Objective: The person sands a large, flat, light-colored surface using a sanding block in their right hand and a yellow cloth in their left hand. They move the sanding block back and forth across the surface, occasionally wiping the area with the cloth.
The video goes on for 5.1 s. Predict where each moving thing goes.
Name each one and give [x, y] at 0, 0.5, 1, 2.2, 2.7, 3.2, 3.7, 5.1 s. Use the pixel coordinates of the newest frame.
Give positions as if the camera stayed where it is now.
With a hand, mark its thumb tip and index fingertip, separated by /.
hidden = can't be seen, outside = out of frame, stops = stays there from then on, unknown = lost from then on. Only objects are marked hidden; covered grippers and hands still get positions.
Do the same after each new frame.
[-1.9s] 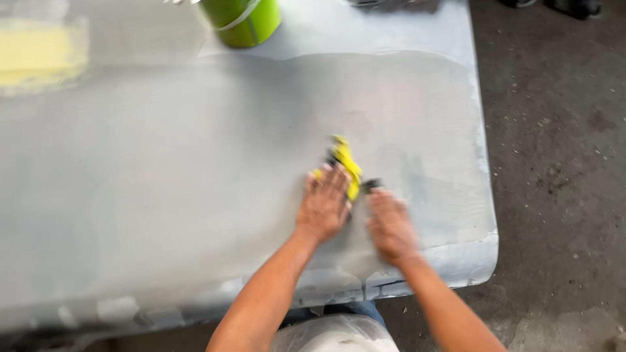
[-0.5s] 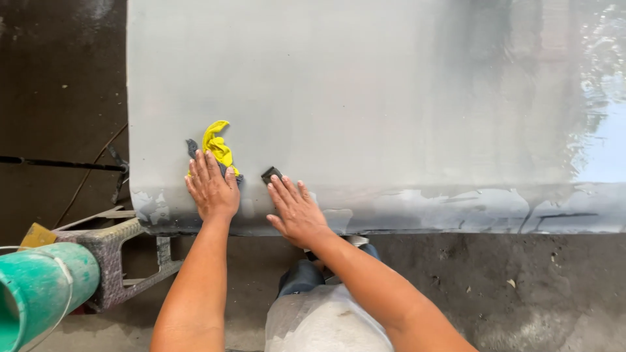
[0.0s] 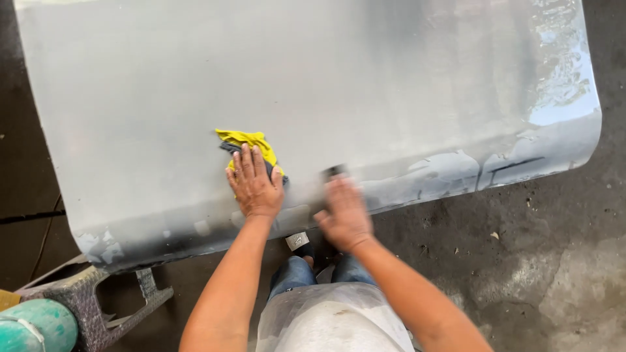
yellow and gray cloth: [252, 151] [311, 126] [324, 120] [160, 164] [95, 186] [69, 188] [167, 139] [81, 122]
black sanding block: [335, 174] [454, 152] [481, 139] [397, 134] [236, 149] [96, 196] [280, 111] [192, 155]
left hand: [276, 169]/[254, 147] [332, 147]/[312, 122] [345, 143]/[325, 117] [179, 184]/[149, 165] [110, 206]/[80, 182] [89, 206]/[57, 190] [188, 171]/[174, 138] [81, 161]/[90, 130]
right hand: [319, 215]/[333, 180] [418, 178]/[444, 154] [453, 157]/[477, 140] [372, 158]/[395, 136] [227, 185]/[236, 155] [107, 235]/[99, 206] [254, 135]/[277, 114] [153, 172]/[183, 154]

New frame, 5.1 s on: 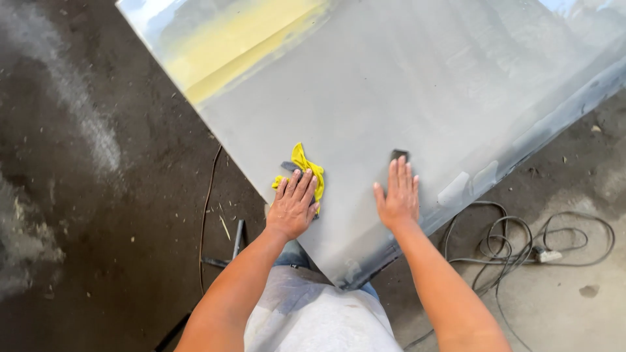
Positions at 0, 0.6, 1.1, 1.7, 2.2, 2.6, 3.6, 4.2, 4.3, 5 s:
yellow and gray cloth: [302, 173] [287, 117] [289, 36] [280, 1] [234, 9] outside stops
black sanding block: [400, 158] [359, 160] [310, 63] [320, 28] [336, 53] [230, 35] outside outside outside [271, 31]
left hand: [316, 204]/[312, 177] [281, 154]/[291, 129] [288, 69]/[291, 42] [272, 29]/[281, 3] [221, 35]/[235, 13] [216, 10]/outside stops
right hand: [371, 188]/[389, 161] [328, 181]/[353, 163] [286, 96]/[303, 68] [288, 54]/[314, 33] [298, 58]/[330, 54] [201, 57]/[224, 39] outside outside [261, 8]/outside [233, 46]/[262, 32]

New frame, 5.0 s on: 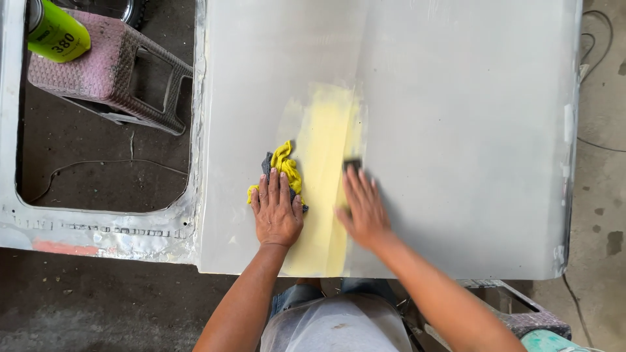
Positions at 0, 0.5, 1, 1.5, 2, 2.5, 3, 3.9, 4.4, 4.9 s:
yellow and gray cloth: [281, 169] [280, 173] [282, 171] [279, 172] [281, 173] [280, 187] [281, 190] [377, 89] stops
black sanding block: [352, 167] [351, 85] [347, 111] [332, 200] [313, 263] [316, 168] [310, 113] [303, 129] [323, 62] [330, 56]
left hand: [297, 198]/[281, 173] [296, 201]/[281, 177] [298, 199]/[282, 176] [297, 198]/[281, 174] [297, 197]/[282, 174] [296, 217]/[282, 192] [303, 218]/[284, 194] [310, 178]/[302, 145] [337, 115]/[322, 78] [343, 98]/[331, 67]
right hand: [336, 208]/[346, 175] [332, 126]/[344, 92] [337, 158]/[342, 119] [336, 247]/[335, 208] [315, 316]/[313, 278] [308, 210]/[312, 177] [299, 151]/[304, 120] [345, 117]/[358, 88] [353, 115]/[368, 91] [354, 116]/[368, 90]

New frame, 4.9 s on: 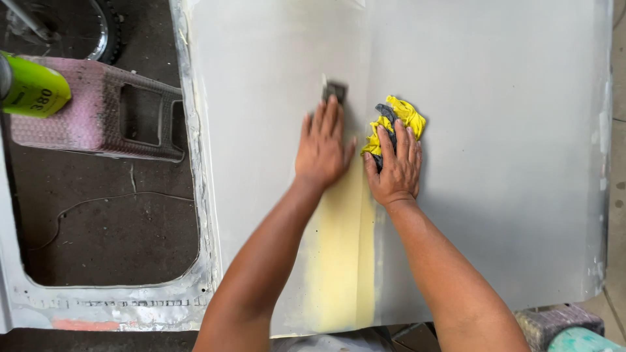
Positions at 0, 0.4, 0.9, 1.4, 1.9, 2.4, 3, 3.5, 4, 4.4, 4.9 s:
yellow and gray cloth: [396, 123] [396, 124] [396, 122] [397, 121] [396, 122] [395, 123] [360, 94] [293, 176] [287, 134] [312, 134] [386, 111]
black sanding block: [335, 95] [343, 102] [349, 121] [352, 146] [335, 190] [313, 154] [288, 179] [272, 193] [257, 207] [270, 220] hidden
left hand: [354, 140]/[336, 106] [357, 146]/[344, 111] [356, 167]/[351, 134] [356, 190]/[353, 158] [346, 227]/[340, 193] [334, 199]/[317, 165] [310, 224]/[293, 191] [264, 161]/[246, 136] [278, 246]/[263, 216] [285, 258]/[273, 227] unknown
right hand: [367, 155]/[381, 126] [365, 155]/[380, 127] [371, 155]/[380, 126] [371, 154]/[381, 126] [370, 154]/[380, 126] [371, 155]/[381, 127] [344, 120]/[345, 96] [298, 220]/[286, 196] [287, 143]/[286, 127] [318, 151]/[312, 136] [384, 120]/[394, 99]

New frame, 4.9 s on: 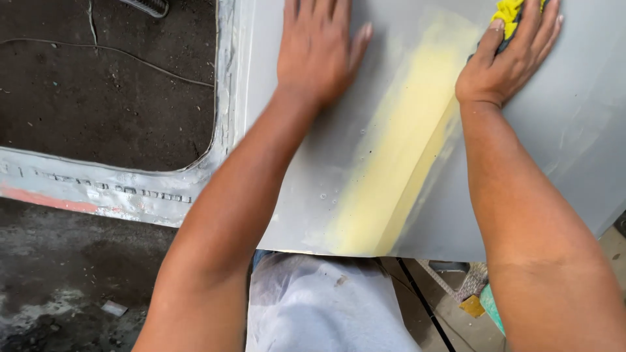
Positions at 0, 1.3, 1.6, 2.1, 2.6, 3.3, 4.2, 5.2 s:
yellow and gray cloth: [510, 16] [495, 14] [498, 8] outside [517, 63] [518, 26] [515, 27] [512, 28]
black sanding block: hidden [402, 95] outside [338, 126] [361, 131] [383, 115] outside [363, 58]
right hand: [500, 28]/outside [466, 39]/outside [466, 39]/outside [431, 33]/outside [477, 83]/[512, 51] [480, 51]/[515, 17] stops

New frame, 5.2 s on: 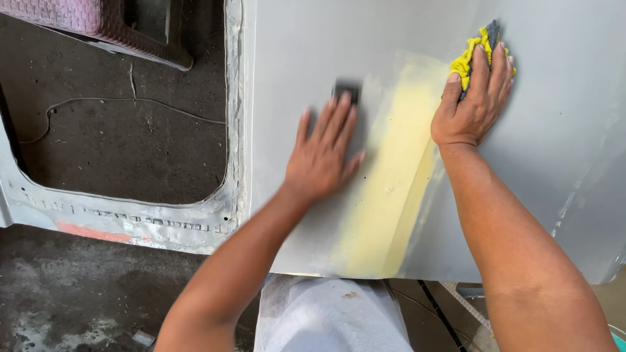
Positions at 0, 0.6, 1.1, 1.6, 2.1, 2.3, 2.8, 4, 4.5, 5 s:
yellow and gray cloth: [478, 57] [481, 54] [482, 49] outside [394, 65] [349, 67] [442, 102] [409, 73] stops
black sanding block: [346, 94] [393, 62] [324, 130] [279, 167] [277, 156] [272, 119] [273, 128] [274, 94] [257, 152] [241, 164]
left hand: [363, 155]/[352, 108] [396, 132]/[394, 80] [337, 189]/[328, 144] [308, 211]/[288, 177] [306, 200]/[282, 163] [302, 169]/[279, 133] [308, 175]/[282, 134] [293, 155]/[278, 107] [277, 202]/[261, 159] [270, 211]/[249, 167]
right hand: [455, 75]/[480, 46] [456, 76]/[482, 46] [457, 74]/[479, 45] outside [377, 97]/[370, 70] [335, 109]/[337, 78] [400, 126]/[416, 97] [380, 94]/[405, 62] stops

